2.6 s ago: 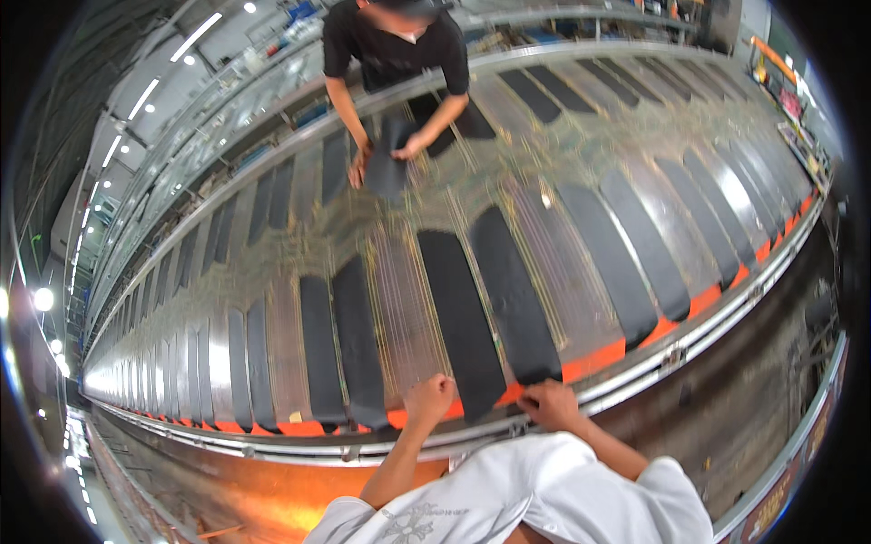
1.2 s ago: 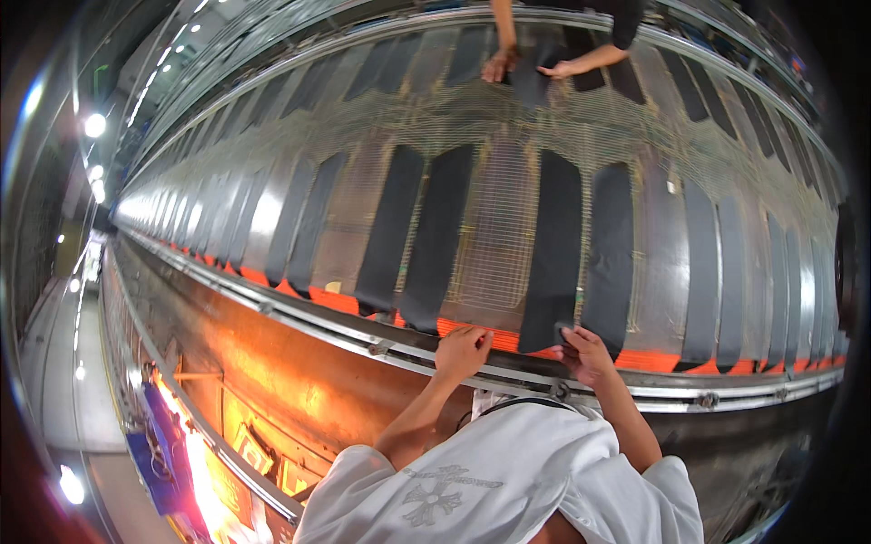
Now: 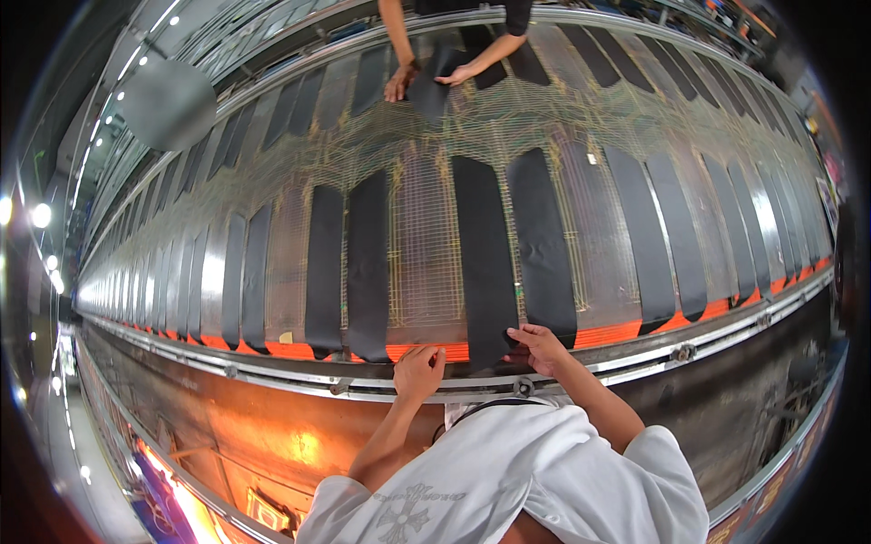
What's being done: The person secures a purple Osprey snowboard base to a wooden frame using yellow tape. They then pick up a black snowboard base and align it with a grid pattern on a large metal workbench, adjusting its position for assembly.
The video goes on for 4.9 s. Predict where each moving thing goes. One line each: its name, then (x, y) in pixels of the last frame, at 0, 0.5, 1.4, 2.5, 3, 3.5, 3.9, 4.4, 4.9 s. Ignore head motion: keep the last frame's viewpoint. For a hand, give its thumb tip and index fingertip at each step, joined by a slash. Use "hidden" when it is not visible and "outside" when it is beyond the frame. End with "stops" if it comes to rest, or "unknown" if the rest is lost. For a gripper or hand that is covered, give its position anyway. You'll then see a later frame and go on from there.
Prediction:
black snowboard base sheet: (486, 261) (474, 253) (479, 261) (486, 261) (497, 258) (483, 246) (486, 274) (493, 281) (494, 283)
black snowboard base sheet: (324, 269) (324, 269) (324, 269) (324, 269) (324, 269) (324, 269) (327, 252) (258, 114) (469, 227)
left hand: (442, 350)/(436, 354) (434, 349)/(433, 348) (438, 350)/(432, 355) (449, 499)/(522, 438) (377, 408)/(439, 395) (313, 327)/(289, 326) (296, 303)/(297, 311) (205, 68)/(219, 62) (402, 243)/(380, 246)
right hand: (510, 328)/(508, 334) (495, 325)/(490, 331) (509, 331)/(503, 332) (517, 331)/(514, 334) (516, 330)/(515, 337) (500, 308)/(500, 315) (508, 346)/(503, 341) (506, 341)/(503, 338) (505, 346)/(500, 327)

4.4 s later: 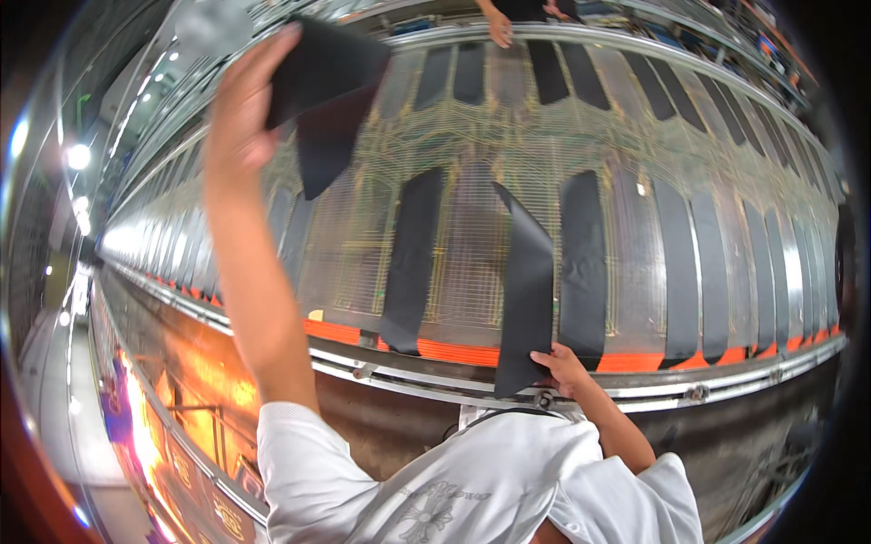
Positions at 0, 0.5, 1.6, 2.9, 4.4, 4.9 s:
black snowboard base sheet: (527, 292) (529, 294) (541, 303) (737, 121) (669, 80) (656, 32)
black snowboard base sheet: (331, 95) (538, 234) (508, 271) (718, 118) (657, 93) (648, 39)
left hand: (282, 41)/(295, 38) (454, 242)/(429, 242) (501, 361)/(487, 323) (544, 329)/(539, 324) (531, 388)/(529, 385) (542, 379)/(540, 373)
right hand: (531, 353)/(528, 350) (528, 358)/(526, 339) (758, 211)/(748, 208) (743, 125)/(754, 140) (679, 80)/(677, 79) (671, 47)/(668, 48)

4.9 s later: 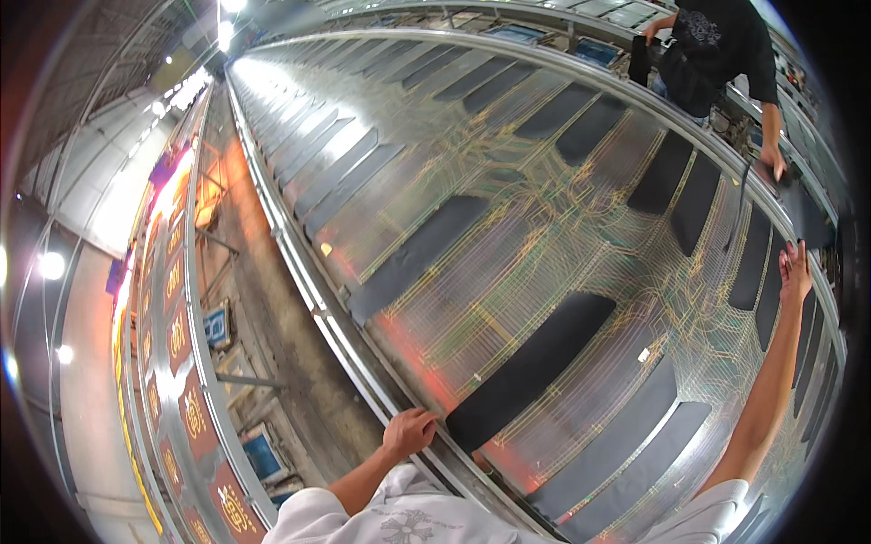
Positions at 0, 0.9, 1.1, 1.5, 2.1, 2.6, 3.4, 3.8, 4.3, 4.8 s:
black snowboard base sheet: (415, 256) (415, 256) (417, 258) (341, 252) (272, 315) (345, 341) (478, 327) (479, 325) (486, 322) (497, 322)
left hand: (433, 422)/(436, 417) (378, 296)/(370, 281) (381, 291)/(378, 284) (322, 260)/(323, 259) (251, 293)/(255, 289) (299, 284)/(307, 282) (542, 274)/(548, 261) (527, 274)/(533, 261) (535, 265)/(534, 257) (551, 263)/(548, 260)
right hand: (799, 245)/(796, 242) (436, 422)/(446, 413) (402, 401)/(414, 393) (369, 372)/(379, 361) (304, 332)/(312, 318) (418, 396)/(420, 386) (431, 392)/(431, 409) (422, 405)/(427, 410) (426, 409)/(428, 416) (431, 407)/(429, 416)

